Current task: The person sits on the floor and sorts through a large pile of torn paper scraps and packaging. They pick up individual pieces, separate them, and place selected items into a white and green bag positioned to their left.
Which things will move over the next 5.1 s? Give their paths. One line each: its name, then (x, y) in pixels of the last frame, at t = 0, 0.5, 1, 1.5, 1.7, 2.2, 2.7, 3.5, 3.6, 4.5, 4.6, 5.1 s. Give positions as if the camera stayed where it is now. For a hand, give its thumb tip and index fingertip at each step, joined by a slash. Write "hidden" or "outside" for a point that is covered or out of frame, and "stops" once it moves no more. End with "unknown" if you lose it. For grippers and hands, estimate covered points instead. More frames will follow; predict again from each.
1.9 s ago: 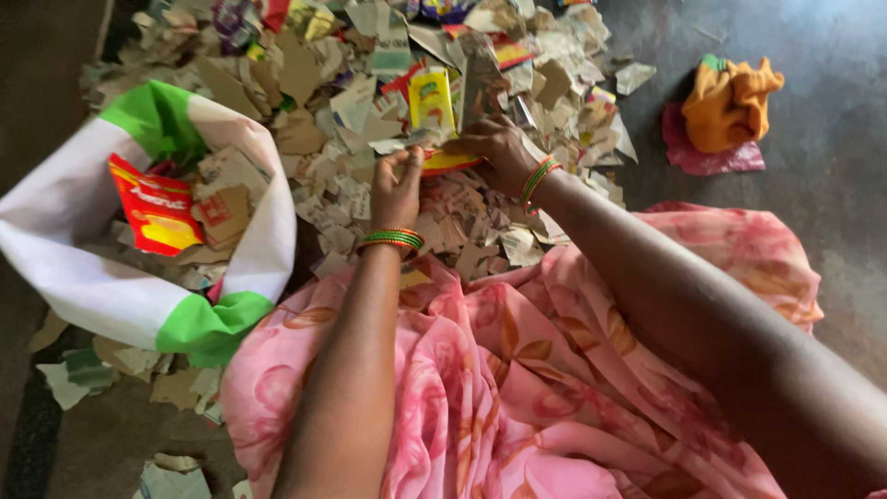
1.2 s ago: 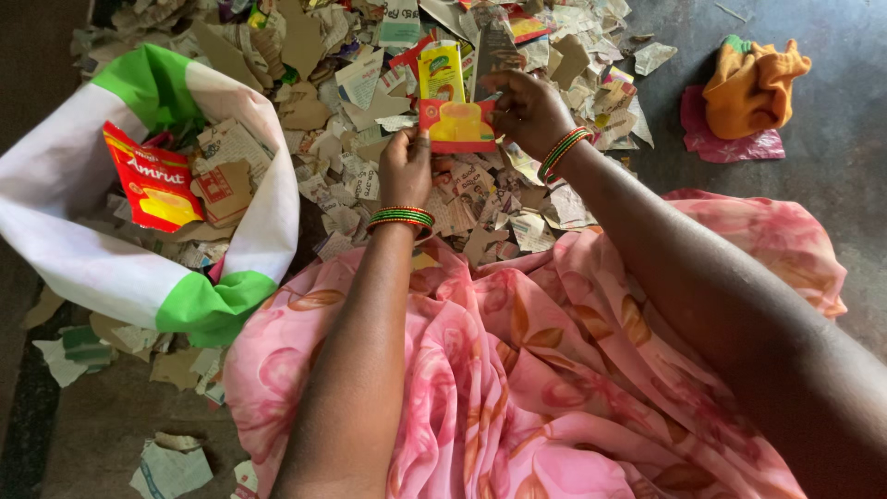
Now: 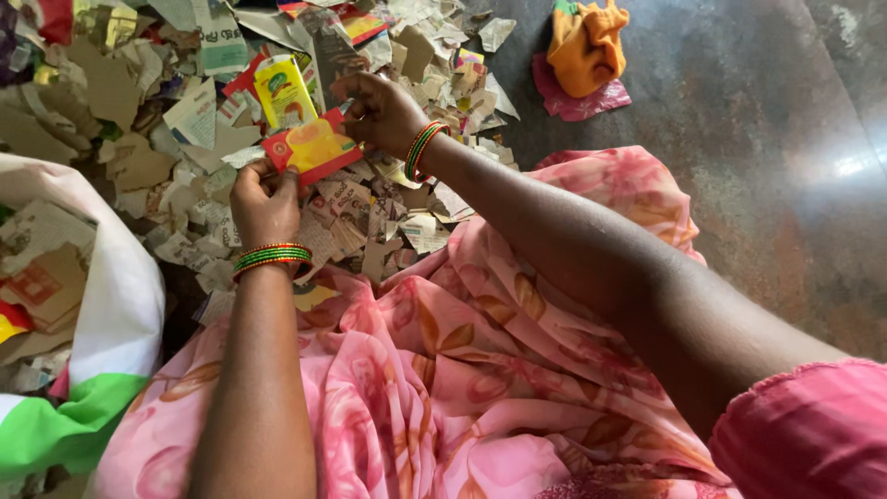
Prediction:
red and yellow wrapper piece: (313, 146) (307, 139) (314, 138) (312, 149) (281, 143) outside outside stops
yellow snack packet: (284, 94) (284, 94) (284, 94) (284, 94) (284, 94) (284, 94) (281, 90) (276, 84) (301, 65) (257, 167) (253, 157) (257, 170)
clear plastic wrapper: (330, 46) (330, 46) (330, 46) (330, 46) (330, 46) hidden hidden hidden hidden (312, 41) (311, 37) (414, 49)
left hand: (292, 165)/(284, 165) (286, 165)/(281, 164) (281, 168)/(267, 154) (229, 147)/(211, 141) (117, 156)/(88, 156) outside outside (209, 161)/(195, 151) (219, 167)/(206, 155) (247, 166)/(216, 160) (244, 162)/(213, 155) (247, 174)/(216, 164)
right hand: (339, 128)/(334, 89) (340, 123)/(343, 90) (350, 130)/(342, 114) (351, 136)/(347, 82) (322, 129)/(313, 84) outside (83, 142)/(65, 124) (283, 112)/(269, 47) (310, 98)/(293, 61) (310, 113)/(288, 81) (310, 129)/(263, 79) (395, 133)/(390, 124)

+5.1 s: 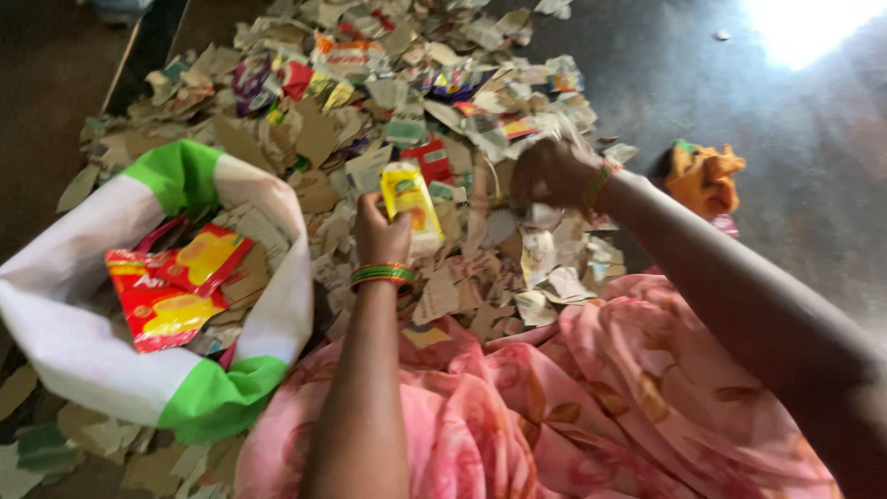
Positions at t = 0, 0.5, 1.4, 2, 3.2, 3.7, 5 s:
yellow snack packet: (410, 205) (421, 213) (380, 210) (399, 224) (355, 172) (151, 202) (215, 250)
clear plastic wrapper: (561, 136) (580, 153) (619, 188) stops
left hand: (404, 206)/(382, 193) (413, 214)/(398, 198) (367, 207)/(346, 195) (400, 224)/(364, 202) (327, 190)/(302, 174) (80, 279)/(33, 312) (329, 191)/(323, 175)
right hand: (528, 199)/(523, 191) (543, 217)/(527, 198) (473, 195)/(457, 185) (431, 195)/(423, 168) (382, 176)/(392, 163) (190, 276)/(150, 240) (498, 174)/(489, 163)

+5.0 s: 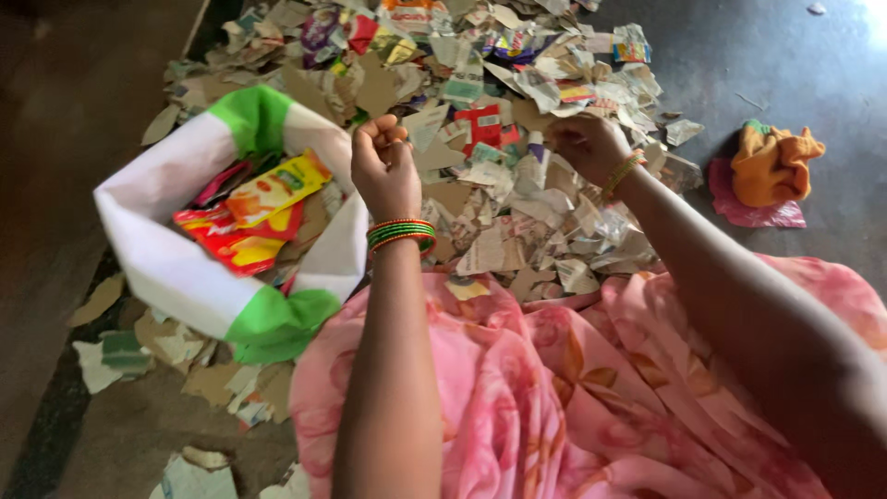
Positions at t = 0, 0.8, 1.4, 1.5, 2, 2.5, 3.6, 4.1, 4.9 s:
red and pink spice packet: (480, 128) (480, 128) (480, 128) (480, 128) (480, 128) (511, 85) (479, 151) (486, 153) (450, 134)
small teal wrapper scrap: (488, 155) (488, 155) (498, 145) (493, 123) (459, 162) (454, 154) (450, 169) hidden hidden
left hand: (396, 140)/(393, 124) (462, 178)/(463, 170) (463, 171)/(456, 151) (468, 164)/(448, 141) (458, 174)/(446, 165) (451, 171)/(426, 140) (464, 165)/(458, 162) (472, 163)/(450, 142) (423, 131)/(405, 115)
right hand: (556, 142)/(548, 131) (500, 156)/(493, 146) (511, 137)/(510, 131) (510, 117)/(509, 108) (526, 133)/(526, 129) (538, 113)/(533, 101) (495, 148)/(492, 131) (493, 158)/(487, 140) (457, 139)/(456, 125)

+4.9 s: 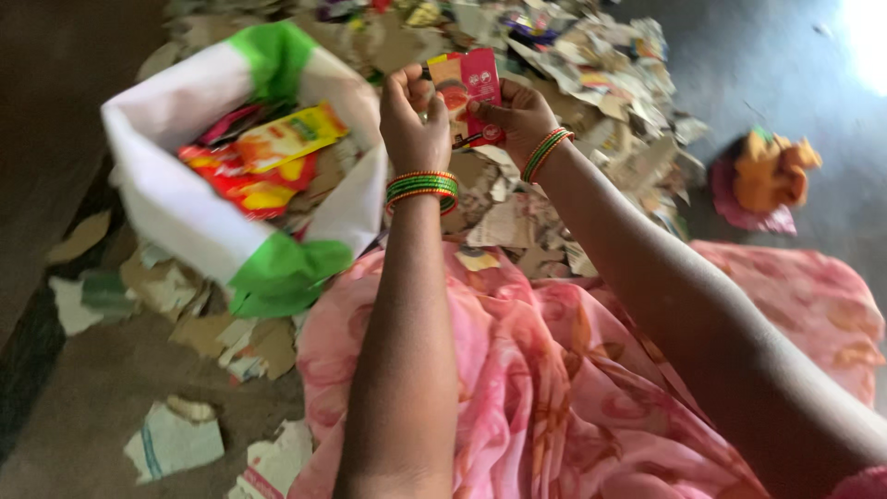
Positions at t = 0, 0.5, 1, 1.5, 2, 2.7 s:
red and pink spice packet: (464, 97) (370, 127) (282, 155) stops
left hand: (436, 92)/(418, 72) (187, 100)/(145, 75) (473, 96)/(469, 82) (486, 137)/(488, 130) (499, 148)/(499, 137) (502, 155)/(502, 143)
right hand: (472, 102)/(471, 88) (274, 116)/(278, 88) (542, 104)/(534, 91) (587, 123)/(581, 117) (543, 126)/(541, 114) (521, 140)/(530, 105)

